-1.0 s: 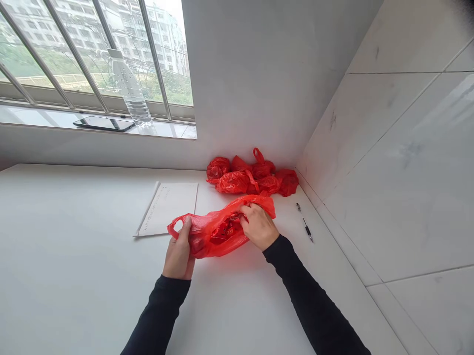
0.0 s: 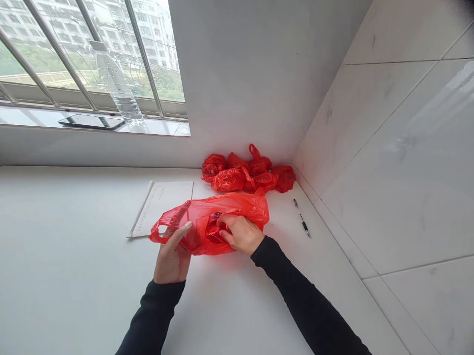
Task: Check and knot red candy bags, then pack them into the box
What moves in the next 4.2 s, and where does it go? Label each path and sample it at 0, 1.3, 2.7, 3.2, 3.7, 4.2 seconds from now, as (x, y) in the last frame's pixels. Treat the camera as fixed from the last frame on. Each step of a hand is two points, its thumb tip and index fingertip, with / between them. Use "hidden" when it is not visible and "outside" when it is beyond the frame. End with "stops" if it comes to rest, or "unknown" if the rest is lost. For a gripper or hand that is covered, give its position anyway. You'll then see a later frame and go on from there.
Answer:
red plastic candy bag: (213, 225) (218, 222) (228, 223) (236, 240) (241, 258) (230, 263)
left hand: (193, 222)/(187, 207) (190, 225)/(169, 200) (208, 192)/(212, 190) (240, 206)/(234, 228) (253, 223)/(243, 248) (236, 210)/(247, 227)
right hand: (224, 231)/(217, 224) (244, 212)/(241, 195) (256, 200)/(254, 199) (254, 206)/(250, 203) (248, 222)/(237, 204) (244, 206)/(240, 204)

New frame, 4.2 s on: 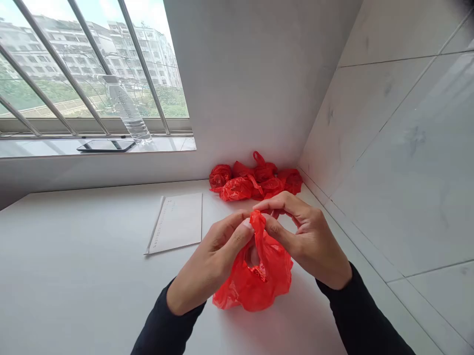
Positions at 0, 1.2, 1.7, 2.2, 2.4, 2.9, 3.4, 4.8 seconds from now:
red plastic candy bag: (254, 276) (287, 281) (247, 267) (246, 260) (246, 262) (249, 255) (246, 240) (241, 233)
left hand: (254, 223)/(266, 239) (298, 279)/(288, 218) unknown
right hand: (260, 218)/(256, 216) (265, 207)/(259, 207) (267, 204)/(261, 207) (256, 221)/(256, 231) (256, 209)/(242, 195) (246, 216)/(242, 220) (259, 199)/(257, 201) (253, 205)/(255, 205)

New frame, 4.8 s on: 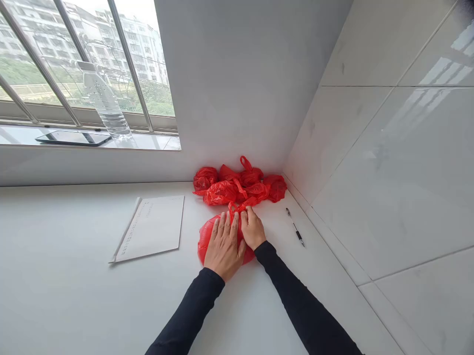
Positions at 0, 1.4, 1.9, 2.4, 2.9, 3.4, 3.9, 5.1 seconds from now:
red plastic candy bag: (222, 241) outside hidden hidden hidden hidden hidden hidden
red plastic candy bag: (256, 191) (256, 191) (256, 191) (256, 191) (256, 191) (256, 191) (256, 191) (217, 253)
left hand: (242, 238)/(238, 215) outside unknown

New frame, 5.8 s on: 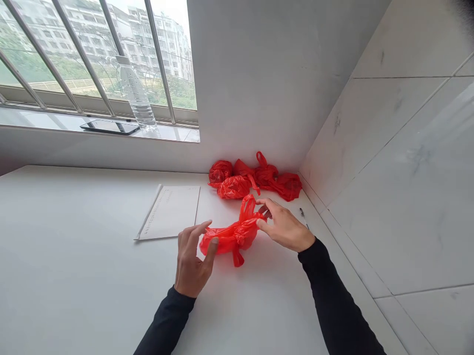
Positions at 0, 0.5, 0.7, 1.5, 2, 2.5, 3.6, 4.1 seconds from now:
red plastic candy bag: (231, 236) (237, 241) (231, 234) (233, 226) (237, 213) (235, 221) (238, 234) (242, 235)
left hand: (214, 239)/(213, 227) (229, 250)/(234, 248) (205, 237)/(208, 236) (218, 226)/(214, 216) (214, 189)/(209, 193) unknown
right hand: (258, 222)/(252, 208) (238, 248)/(234, 235) (253, 223)/(247, 219) (262, 206)/(263, 208) (283, 190)/(284, 197) (282, 208)/(279, 210) (251, 232)/(249, 224) (255, 234)/(250, 231)

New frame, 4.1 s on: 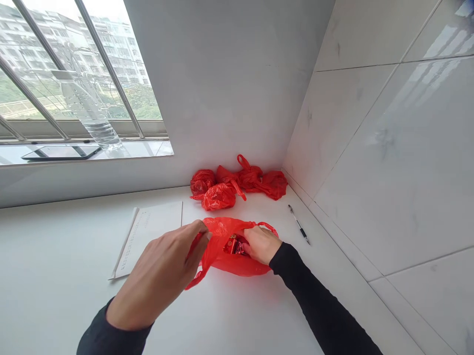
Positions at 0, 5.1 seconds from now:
red plastic candy bag: (234, 248) (241, 260)
right hand: (248, 245)/(242, 242) (262, 248)/(259, 259)

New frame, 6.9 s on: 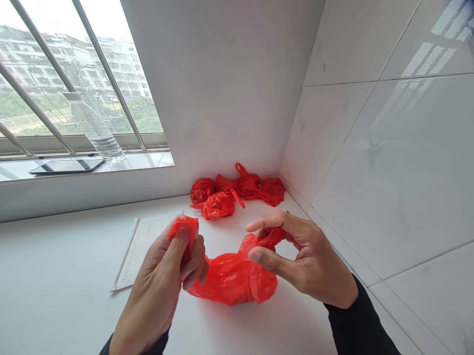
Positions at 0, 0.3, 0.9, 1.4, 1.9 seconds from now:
red plastic candy bag: (233, 277) (244, 268) (228, 283) (224, 282) (232, 283)
left hand: (195, 226)/(195, 253) (261, 281)/(253, 265) (220, 235)/(226, 248) (207, 260)/(230, 230) (209, 245)/(207, 252)
right hand: (251, 258)/(247, 235) (235, 289)/(228, 241) (244, 247)/(240, 250) (232, 230)/(216, 224) (230, 235)/(228, 238)

